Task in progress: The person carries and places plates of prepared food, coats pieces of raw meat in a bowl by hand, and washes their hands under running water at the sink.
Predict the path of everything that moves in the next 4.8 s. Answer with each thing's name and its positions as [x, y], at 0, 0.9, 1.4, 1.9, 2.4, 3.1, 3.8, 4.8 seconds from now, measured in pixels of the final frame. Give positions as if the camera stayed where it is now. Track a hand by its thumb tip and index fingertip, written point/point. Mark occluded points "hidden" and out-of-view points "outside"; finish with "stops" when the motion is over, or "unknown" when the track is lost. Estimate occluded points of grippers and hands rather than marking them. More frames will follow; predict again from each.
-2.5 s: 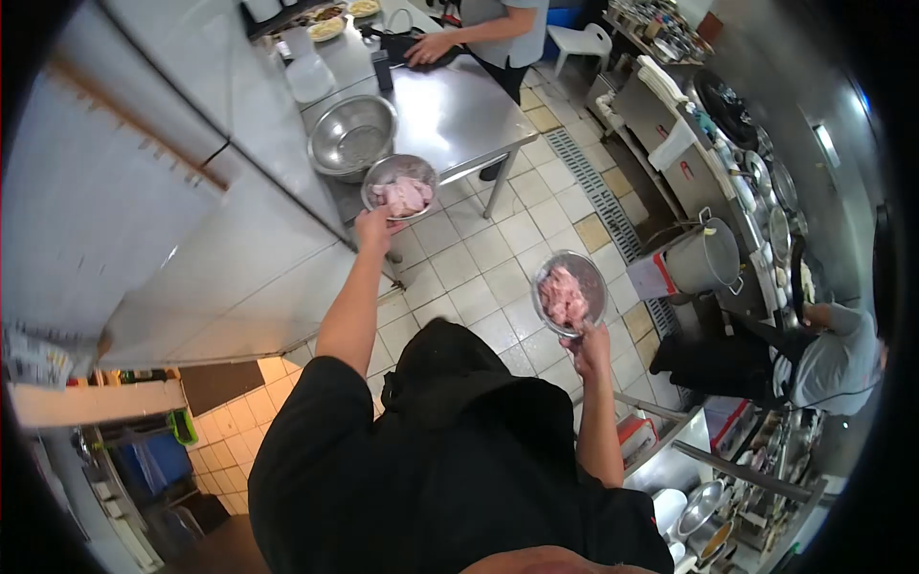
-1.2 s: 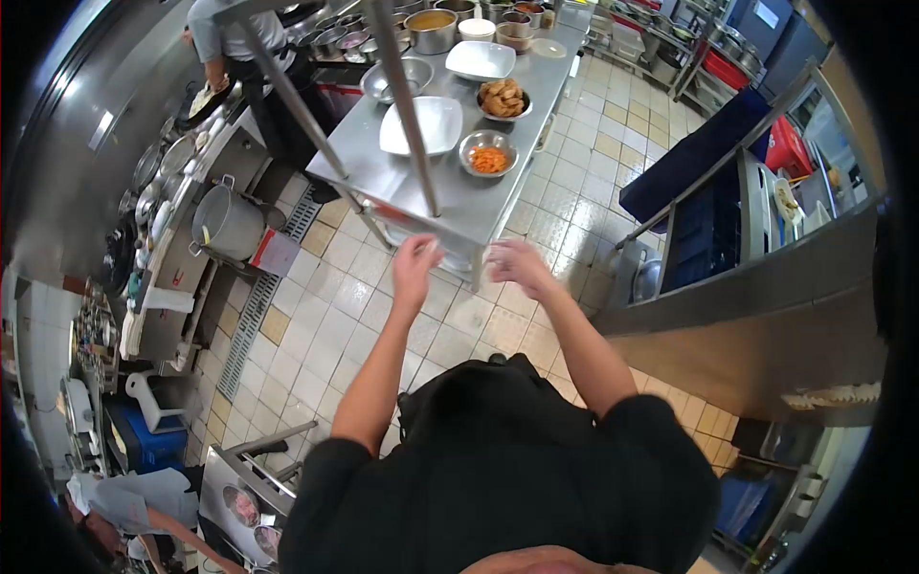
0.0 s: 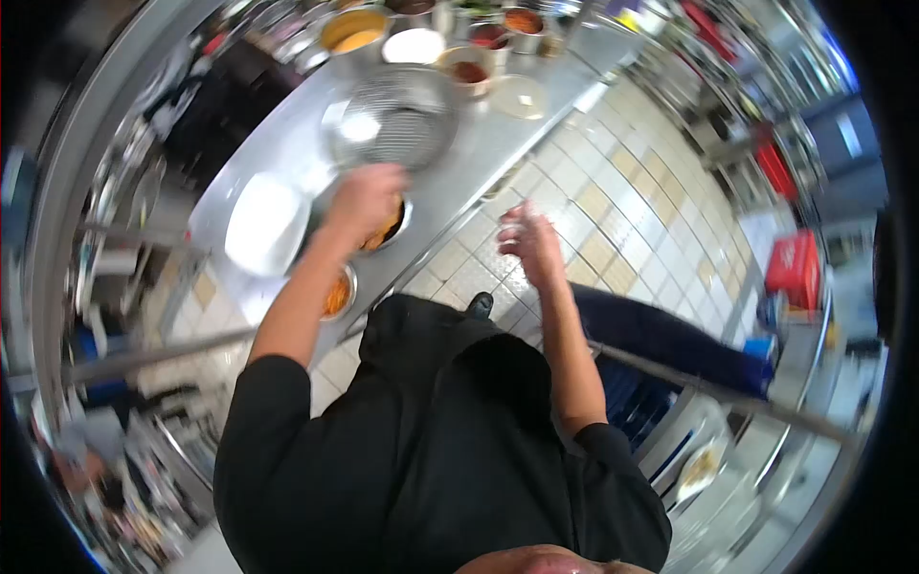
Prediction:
empty steel mixing bowl: [392, 121] [570, 182] [572, 185] [583, 189] [586, 174] [689, 125] [743, 204] [726, 97]
white square plate: [267, 224] [264, 211] [244, 204] stops
white square plate: [385, 116] [385, 116] [385, 116] [340, 130] [316, 140] [341, 126] stops
left hand: [388, 193]/[399, 184] [248, 244]/[257, 249] [292, 156]/[281, 170] [308, 143]/[302, 158] [283, 153]/[272, 162] [622, 124]/[610, 122] outside/[593, 6] [618, 15]/[609, 14]
right hand: [526, 207]/[513, 214] [594, 227]/[595, 222] [593, 231]/[596, 226] [601, 237]/[603, 233] [607, 215]/[604, 212] [697, 160]/[695, 156] [743, 229]/[738, 229] [732, 118]/[728, 119]

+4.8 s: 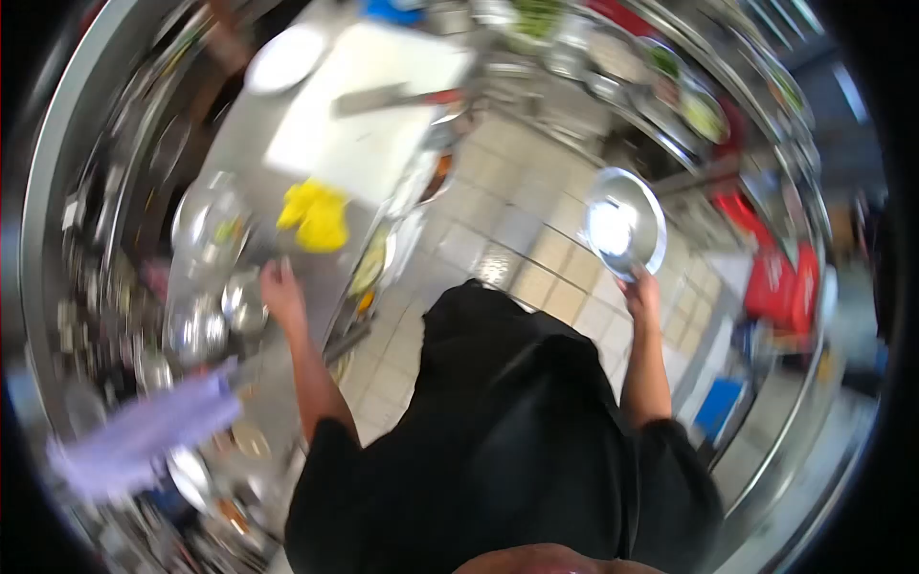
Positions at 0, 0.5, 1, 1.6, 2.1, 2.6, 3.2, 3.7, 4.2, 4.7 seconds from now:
empty steel mixing bowl: [625, 224] [693, 273] [821, 200] hidden hidden hidden hidden hidden hidden hidden
left hand: [284, 264]/[275, 264] [517, 235]/[515, 222] [533, 295]/[525, 289] [495, 383]/[489, 390] [432, 406]/[432, 404] [446, 441]/[445, 439] [578, 389]/[575, 383] [695, 405]/[692, 398] [707, 435]/[705, 430] [752, 495]/[751, 493]
right hand: [635, 265]/[630, 260] [688, 312]/[687, 307] [815, 226]/[813, 224] [668, 276]/[669, 258] [603, 344]/[601, 337] [634, 385]/[629, 385] [645, 483]/[644, 481] [616, 525]/[617, 522] [643, 538]/[644, 535] [682, 556]/[683, 554]

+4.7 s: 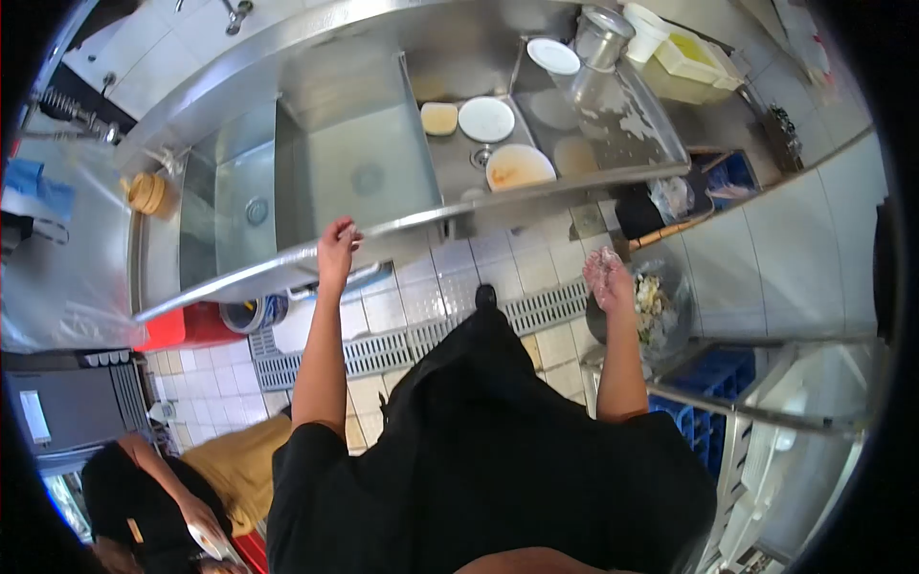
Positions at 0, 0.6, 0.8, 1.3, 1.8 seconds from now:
left hand: [351, 227]/[351, 220] outside outside [460, 54]/[458, 60] [490, 64]/[494, 66]
right hand: [607, 254]/[601, 252] [526, 107]/[519, 108] [512, 109]/[506, 112] [491, 61]/[483, 61] [489, 66]/[484, 68]

